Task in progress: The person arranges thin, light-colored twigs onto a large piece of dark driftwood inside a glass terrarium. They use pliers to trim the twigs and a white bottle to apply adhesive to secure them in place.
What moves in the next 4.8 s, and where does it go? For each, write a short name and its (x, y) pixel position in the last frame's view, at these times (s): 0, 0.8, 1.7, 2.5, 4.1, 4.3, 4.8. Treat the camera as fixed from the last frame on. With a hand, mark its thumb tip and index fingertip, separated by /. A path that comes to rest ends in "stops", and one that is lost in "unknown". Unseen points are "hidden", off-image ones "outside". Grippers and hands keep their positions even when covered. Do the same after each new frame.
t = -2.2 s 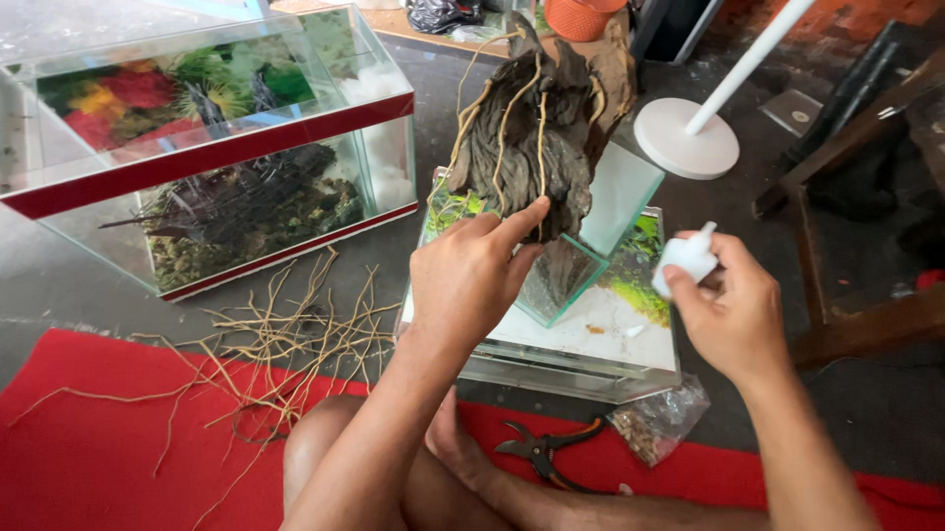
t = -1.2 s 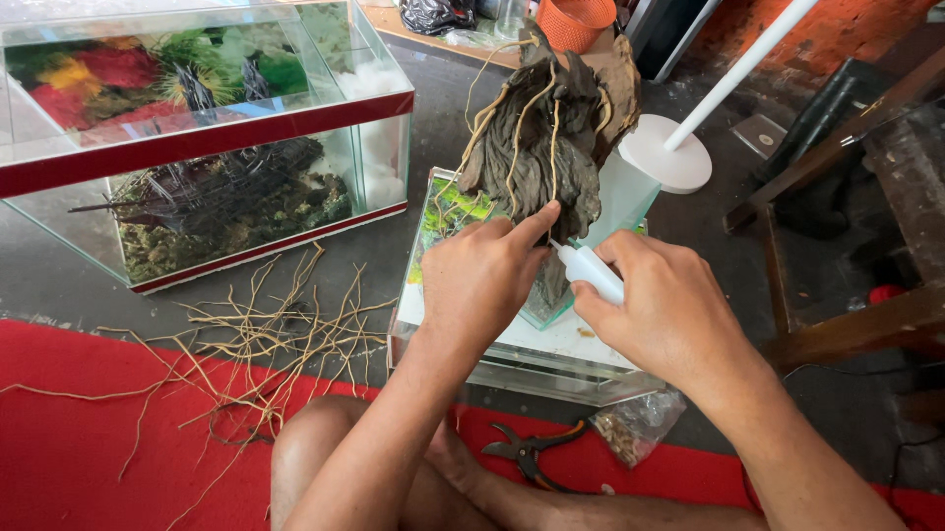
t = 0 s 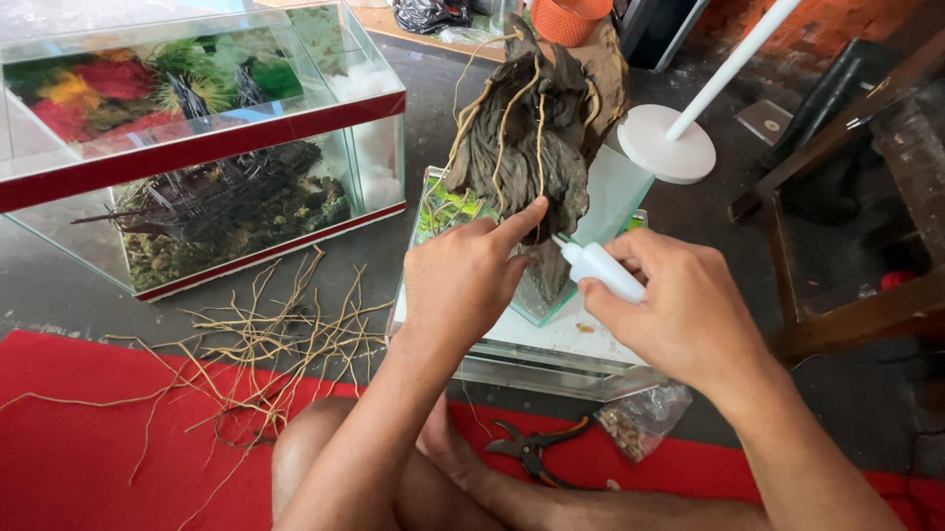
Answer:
small white glue bottle: (602, 271) (584, 266) (644, 261) (633, 276) stops
thin light-colored twig: (474, 410) (474, 410) (474, 410) (474, 410) (474, 410) (474, 410) (484, 382)
left hand: (524, 260)/(539, 204) (525, 262)/(538, 203) (532, 272)/(545, 202) (535, 268)/(549, 196) (320, 422)/(310, 396) (299, 423)/(301, 401) (282, 387)/(280, 371)
right hand: (595, 288)/(602, 269) (577, 280)/(590, 267) (639, 273)/(657, 251) (632, 292)/(650, 265) (521, 433)/(505, 428) (480, 417)/(487, 400) (494, 419)/(495, 419)

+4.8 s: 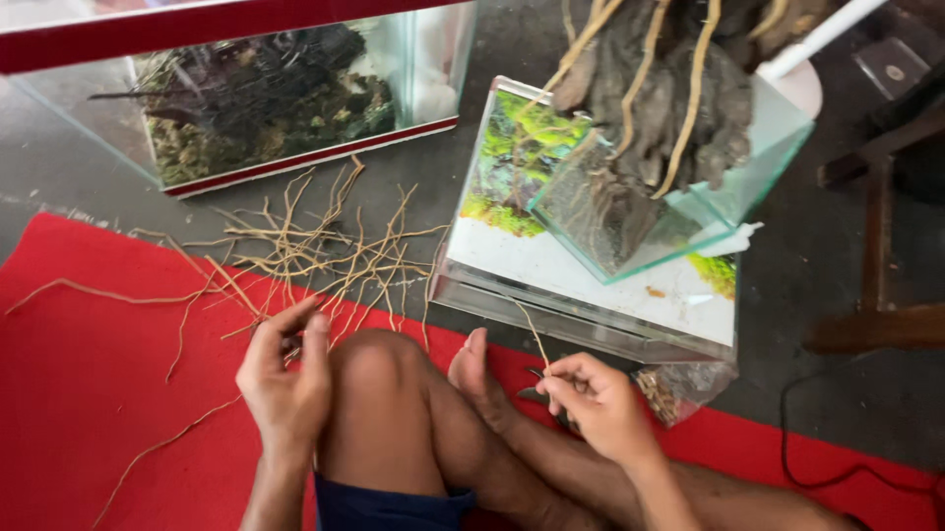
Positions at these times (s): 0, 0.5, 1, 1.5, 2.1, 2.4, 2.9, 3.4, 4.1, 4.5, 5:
thin light-colored twig: (537, 339) (598, 404) (662, 370) (709, 346) (673, 240) (659, 216) (639, 191) (640, 186) (645, 180) stops
left hand: (323, 325)/(321, 306) (577, 403)/(594, 390) (652, 413)/(661, 407) (717, 281)/(713, 277) (686, 179)/(684, 187) (684, 205)/(665, 184) (661, 199)/(648, 180) (652, 191)/(645, 176) (655, 186)/(649, 173) (674, 145)/(666, 124) (676, 144)/(677, 133)
right hand: (546, 381)/(546, 380) (634, 420)/(616, 409) (666, 388)/(655, 393) (711, 349)/(710, 364) (659, 299)/(651, 310) (644, 267)/(642, 273) (626, 241)/(624, 249) (626, 238)/(623, 242) (633, 226)/(630, 231) stops

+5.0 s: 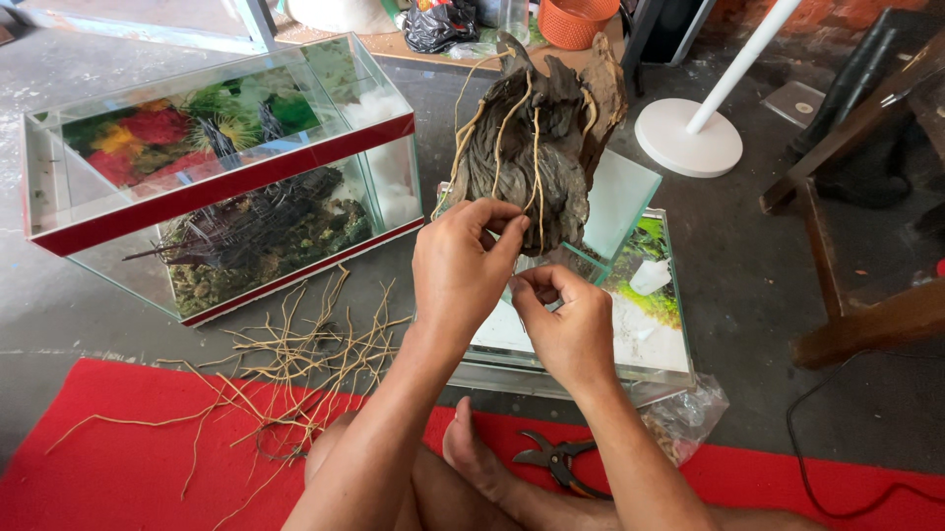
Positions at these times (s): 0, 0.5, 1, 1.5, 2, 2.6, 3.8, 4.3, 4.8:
small white glue bottle: (650, 276) (650, 276) (650, 276) (652, 275) (702, 183) (630, 176) (587, 174) (561, 170) (548, 172)
thin light-colored twig: (520, 245) (520, 246) (521, 240) (521, 240) (525, 238) (536, 207) stops
right hand: (519, 282)/(516, 284) (543, 296)/(545, 289) (671, 286)/(716, 268) (651, 285)/(667, 268) (695, 196)/(727, 169) (640, 190)/(668, 153) (615, 192)/(611, 149) (610, 185)/(597, 156) (611, 178)/(593, 158)

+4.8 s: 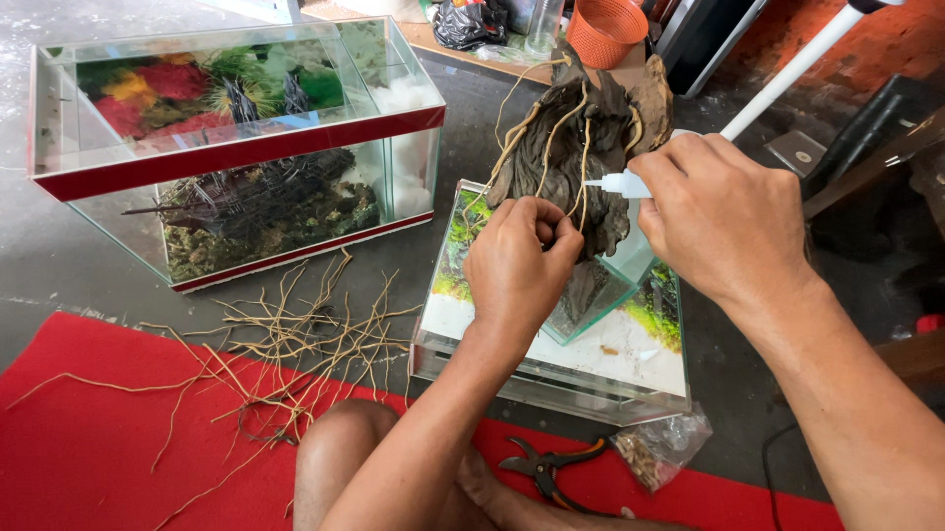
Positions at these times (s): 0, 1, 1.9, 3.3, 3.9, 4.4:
small white glue bottle: (632, 184) (629, 183) (684, 178) (675, 291) (661, 300) (658, 304)
thin light-colored twig: (571, 212) (571, 213) (572, 213) (565, 217) (556, 244) (556, 244)
left hand: (562, 228)/(557, 231) (561, 228)/(557, 230) (560, 229)/(557, 232) (569, 224)/(561, 222) (445, 332)/(443, 340) (455, 353)/(454, 361)
right hand: (664, 199)/(650, 177) (664, 196)/(649, 180) (683, 196)/(687, 155) (663, 294)/(685, 285) (652, 307)/(671, 296) (648, 313)/(665, 305)

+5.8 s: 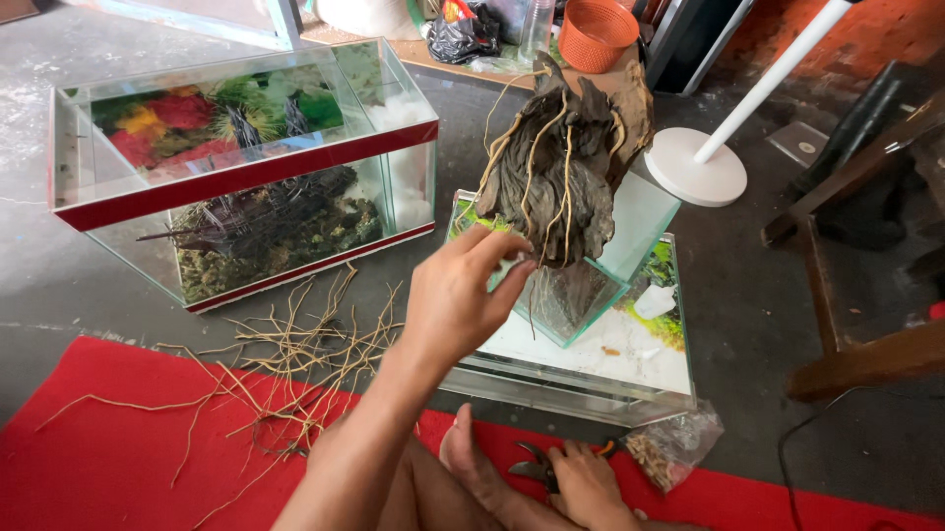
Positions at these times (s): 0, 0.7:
right hand: (553, 500)/(552, 458) (570, 477)/(562, 454)

